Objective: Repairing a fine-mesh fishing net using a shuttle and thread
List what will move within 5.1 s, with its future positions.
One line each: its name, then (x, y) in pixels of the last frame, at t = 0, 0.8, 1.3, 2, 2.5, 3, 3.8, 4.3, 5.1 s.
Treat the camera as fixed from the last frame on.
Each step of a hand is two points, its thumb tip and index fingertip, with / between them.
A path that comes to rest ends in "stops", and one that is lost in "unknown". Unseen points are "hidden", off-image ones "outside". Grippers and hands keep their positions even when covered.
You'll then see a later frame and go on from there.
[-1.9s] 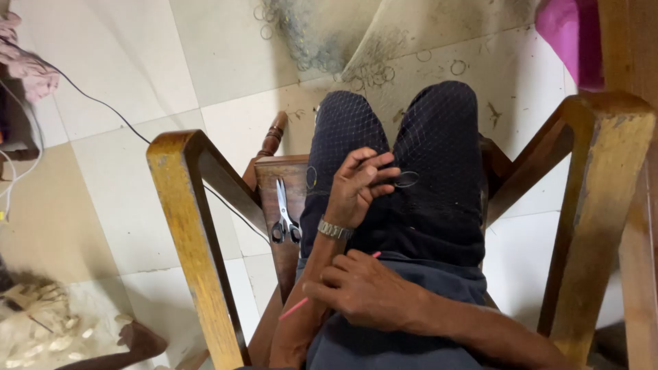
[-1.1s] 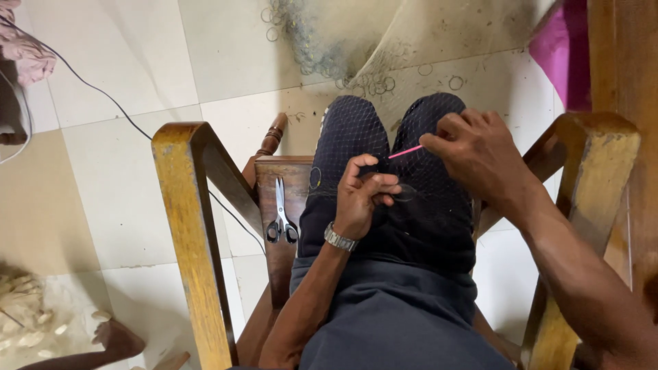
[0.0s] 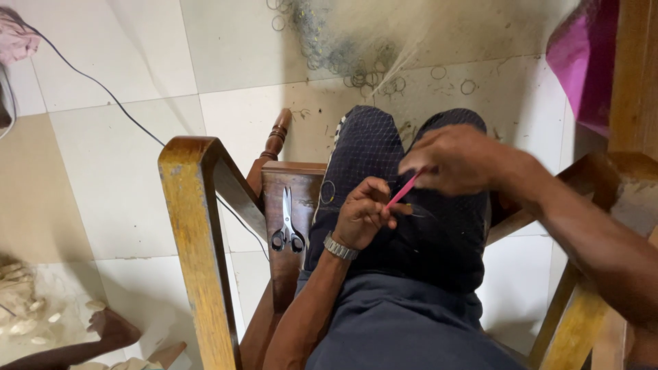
pink netting shuttle: (409, 185) (384, 202) (392, 187) (366, 220) (344, 328) (366, 303) (376, 314) (381, 302) (374, 328)
fine-mesh fishing net with rings: (397, 175) (386, 167) (387, 168) (393, 161) (401, 179) (406, 181) (413, 182) (419, 187) (414, 184)
left hand: (381, 209)/(384, 190) (381, 209)/(384, 189) (383, 209)/(386, 191) (382, 203)/(387, 183) (390, 197)/(387, 194) (398, 190)/(390, 185) (395, 184)/(383, 183) (395, 204)/(390, 194) (398, 202)/(397, 199)
right hand: (412, 187)/(406, 173) (388, 201)/(398, 195) (398, 172)/(392, 175) (374, 217)/(367, 211) (359, 309)/(350, 307) (380, 290)/(373, 290) (390, 302)/(386, 303) (395, 291)/(395, 293) (387, 314)/(382, 316)

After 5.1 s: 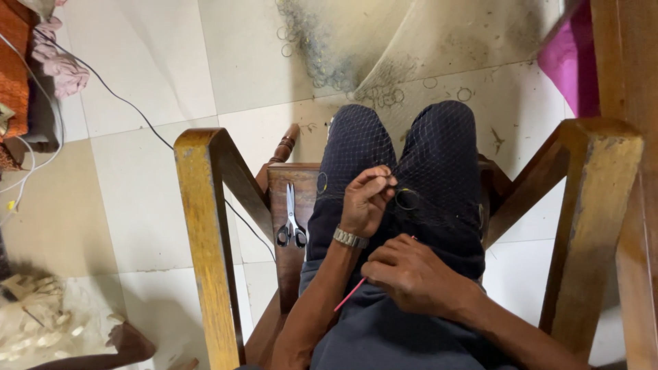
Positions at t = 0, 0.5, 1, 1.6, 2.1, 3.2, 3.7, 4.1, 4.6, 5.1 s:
pink netting shuttle: (358, 286) (317, 290) (284, 278) (272, 269) (268, 273) (396, 141) (408, 174) (410, 171) (401, 167) (354, 160)
fine-mesh fishing net with rings: (397, 162) (396, 161) (391, 160) (390, 160) (390, 159) (387, 159) (388, 155) (388, 156) (388, 152) (382, 144)
left hand: (384, 180)/(382, 177) (387, 183)/(379, 176) (382, 179)/(374, 176) (381, 176)/(369, 178) (381, 175)/(370, 177) (384, 179)/(376, 175) (383, 180)/(377, 174) (384, 181)/(378, 175) stops
right hand: (370, 272)/(366, 275) (331, 273)/(326, 278) (300, 266)/(297, 269) (297, 256)/(284, 257) (289, 261)/(280, 258) (416, 140)/(406, 138) (423, 176)/(413, 169) (427, 169)/(416, 167) (412, 162)/(405, 160) (365, 162)/(367, 159)

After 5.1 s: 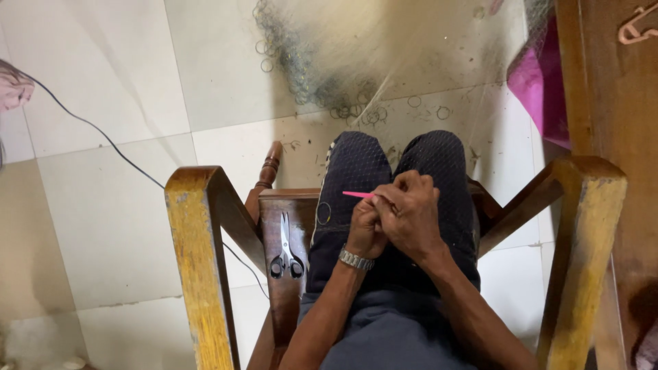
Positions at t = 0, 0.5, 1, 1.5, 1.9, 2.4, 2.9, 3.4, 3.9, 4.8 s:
pink netting shuttle: (364, 195) (306, 348) (324, 345) (323, 332) (317, 326) (283, 278) (415, 182) (413, 179) (374, 186) (319, 303)
fine-mesh fishing net with rings: (385, 173) (398, 192) (399, 198) (400, 194) (398, 191) (390, 187) (393, 176) (395, 173) (387, 166) (397, 181)
left hand: (392, 211)/(384, 209) (394, 223)/(382, 220) (394, 232)/(385, 224) (392, 205)/(398, 210) (378, 219)/(381, 211) (374, 207)/(379, 211) (377, 191)/(386, 199) (377, 189)/(386, 199) (379, 190)/(382, 199) (373, 192)/(382, 202)
right hand: (376, 197)/(378, 195) (332, 327)/(321, 332) (339, 338)/(336, 339) (337, 328)/(335, 326) (333, 323)/(323, 320) (319, 274)/(296, 274) (440, 172)/(423, 173) (435, 169)/(421, 172) (385, 190)/(381, 180) (337, 283)/(328, 278)

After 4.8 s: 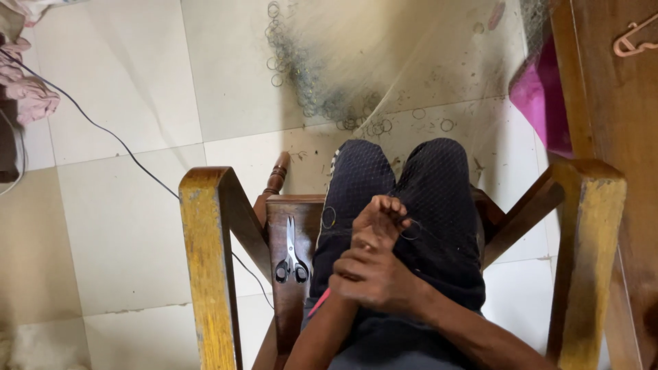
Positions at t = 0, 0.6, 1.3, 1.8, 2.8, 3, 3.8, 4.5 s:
pink netting shuttle: (322, 299) (315, 322) (316, 310) (310, 326) (424, 235) (428, 224) (391, 217) (321, 304)
fine-mesh fishing net with rings: (399, 187) (413, 195) (415, 202) (411, 201) (406, 202) (406, 200) (400, 194) (411, 200)
left hand: (376, 198)/(384, 207) (387, 214)/(389, 212) (399, 217)/(388, 216) (399, 222)/(395, 218) (401, 221)/(389, 216) (402, 223)/(390, 215) (400, 226)/(393, 213) (391, 226)/(387, 211)
right hand: (339, 279)/(331, 276) (335, 308)/(325, 305) (335, 302)/(326, 300) (339, 320)/(329, 309) (443, 245)/(430, 239) (448, 227)/(439, 223) (408, 215)/(403, 209) (346, 289)/(326, 281)

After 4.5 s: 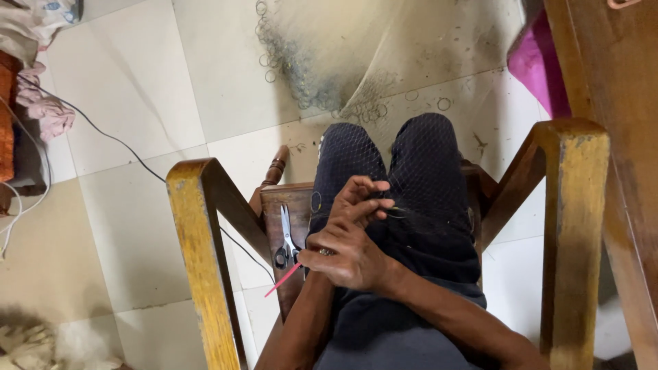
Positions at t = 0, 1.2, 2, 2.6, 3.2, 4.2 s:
pink netting shuttle: (291, 272) (266, 245) (378, 175) (407, 189) (390, 189) (290, 278)
fine-mesh fishing net with rings: (393, 175) (389, 179) (377, 170) (382, 174) (384, 173) (387, 174)
right hand: (312, 257)/(297, 253) (283, 231)/(275, 232) (398, 165)/(389, 168) (427, 184)/(421, 188) (412, 188)/(400, 186) (311, 263)/(295, 262)

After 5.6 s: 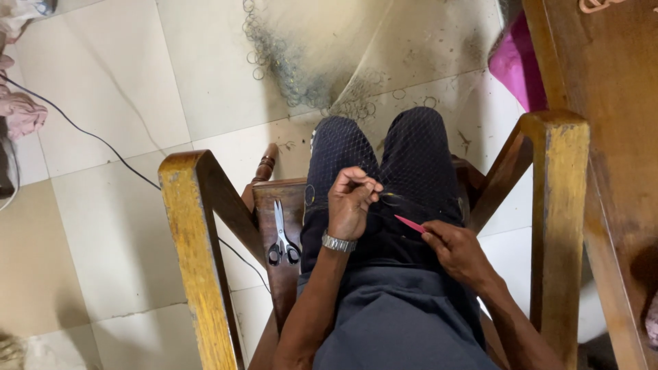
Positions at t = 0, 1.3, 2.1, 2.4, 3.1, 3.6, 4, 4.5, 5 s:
pink netting shuttle: (415, 226) (380, 162) (373, 180) (356, 186) (183, 239) (356, 17) (598, 97) (556, 128) (519, 132)
fine-mesh fishing net with rings: (382, 170) (378, 174) (376, 164) (371, 158) (379, 166) (365, 154) (383, 167) stops
left hand: (372, 185)/(364, 175) (370, 189)/(367, 176) (375, 186)/(370, 172) (372, 185)/(367, 169) (370, 185)/(365, 180) (377, 185)/(375, 175) (384, 216)/(384, 214) (372, 184)/(365, 177) (382, 184)/(373, 170)
right hand: (424, 234)/(416, 226) (396, 165)/(386, 163) (391, 172)/(383, 170) (367, 189)/(367, 182) (213, 222)/(205, 230) (348, 42)/(360, 38) (583, 113)/(578, 107) (538, 144)/(528, 141) (500, 152)/(496, 145)

